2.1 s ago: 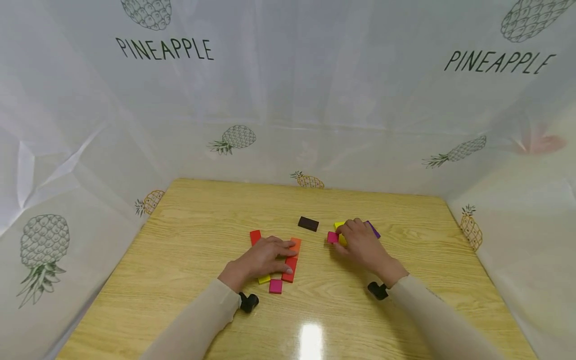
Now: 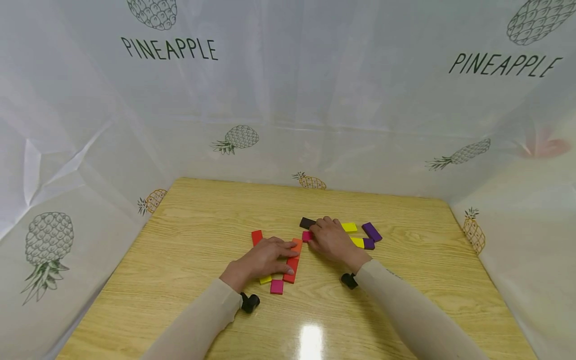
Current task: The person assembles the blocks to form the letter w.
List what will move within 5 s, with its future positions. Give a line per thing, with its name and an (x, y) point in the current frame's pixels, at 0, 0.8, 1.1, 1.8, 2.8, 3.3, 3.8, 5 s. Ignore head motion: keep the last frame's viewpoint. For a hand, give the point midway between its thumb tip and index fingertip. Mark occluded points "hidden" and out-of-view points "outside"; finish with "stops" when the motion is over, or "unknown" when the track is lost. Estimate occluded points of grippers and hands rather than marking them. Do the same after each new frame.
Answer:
black rectangular block: (307, 223) (307, 223) (310, 225) (320, 221) (321, 222) (324, 226) (322, 246) (318, 252)
right hand: (312, 240) (325, 229) (321, 228) (331, 221) (325, 224) (329, 228) (326, 248) (321, 255)

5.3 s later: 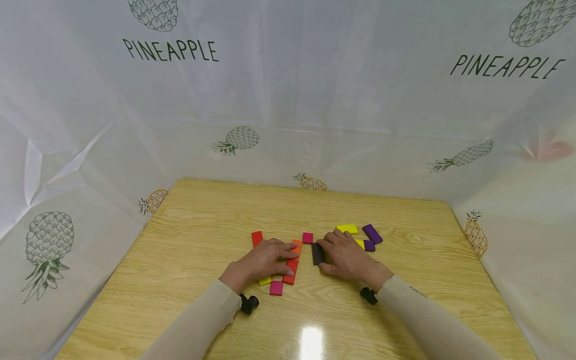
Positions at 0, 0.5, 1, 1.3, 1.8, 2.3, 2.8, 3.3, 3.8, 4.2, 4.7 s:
short yellow block: (347, 229) (347, 229) (347, 229) (347, 229) (345, 230) (342, 230) (343, 229) (348, 226) (349, 225) (346, 225) (338, 248)
right hand: (320, 257) (320, 257) (320, 257) (321, 256) (337, 240) (349, 229) (346, 232) (353, 228) (355, 230) (353, 232) (345, 253)

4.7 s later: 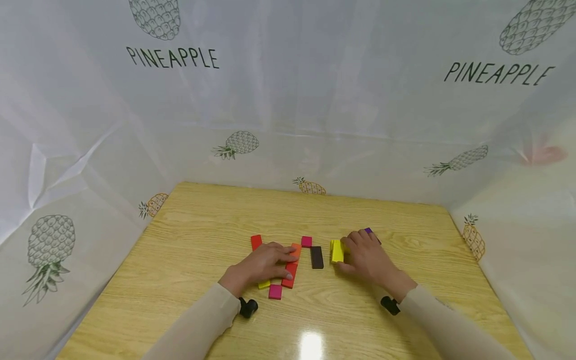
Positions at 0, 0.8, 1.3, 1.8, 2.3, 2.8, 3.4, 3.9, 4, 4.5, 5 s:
short yellow block: (337, 251) (321, 286) (320, 281) stops
right hand: (344, 256) (325, 293) (325, 290) (325, 288) (325, 288) (324, 288) (327, 284) (342, 273) (345, 272) (357, 267) (374, 252)

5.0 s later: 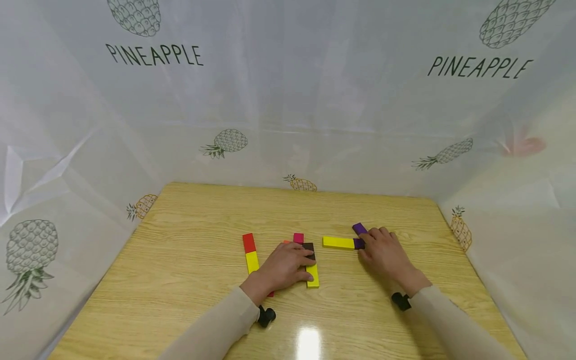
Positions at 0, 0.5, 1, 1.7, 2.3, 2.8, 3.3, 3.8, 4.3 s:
purple square block: (359, 244) (359, 244) (360, 246) (348, 262) (330, 284) (325, 293) stops
right hand: (365, 246) (366, 247) (370, 251) (357, 268) (336, 290) (331, 298) (330, 298) (330, 299) (331, 289)

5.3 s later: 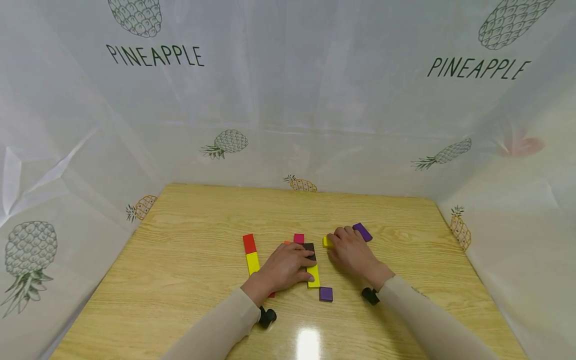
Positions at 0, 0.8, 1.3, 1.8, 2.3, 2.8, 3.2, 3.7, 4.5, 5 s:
long yellow block: (328, 242) (339, 244) (338, 243) (340, 244) (343, 258) (340, 270) stops
right hand: (332, 247) (344, 248) (345, 250) (346, 253) (349, 265) (344, 276) (344, 277) (343, 278) (343, 271) (363, 249)

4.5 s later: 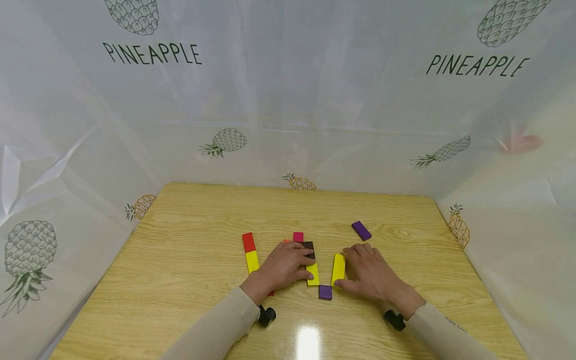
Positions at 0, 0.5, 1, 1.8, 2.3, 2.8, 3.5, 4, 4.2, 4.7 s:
purple rectangular block: (361, 230) (361, 230) (359, 230) (351, 236) (348, 238) (348, 237) (347, 237) (347, 237) (345, 237) (343, 241)
right hand: (342, 269) (362, 247) (367, 247) (360, 255) (358, 246) (356, 243) (357, 242) (357, 242) (356, 242) (352, 245)

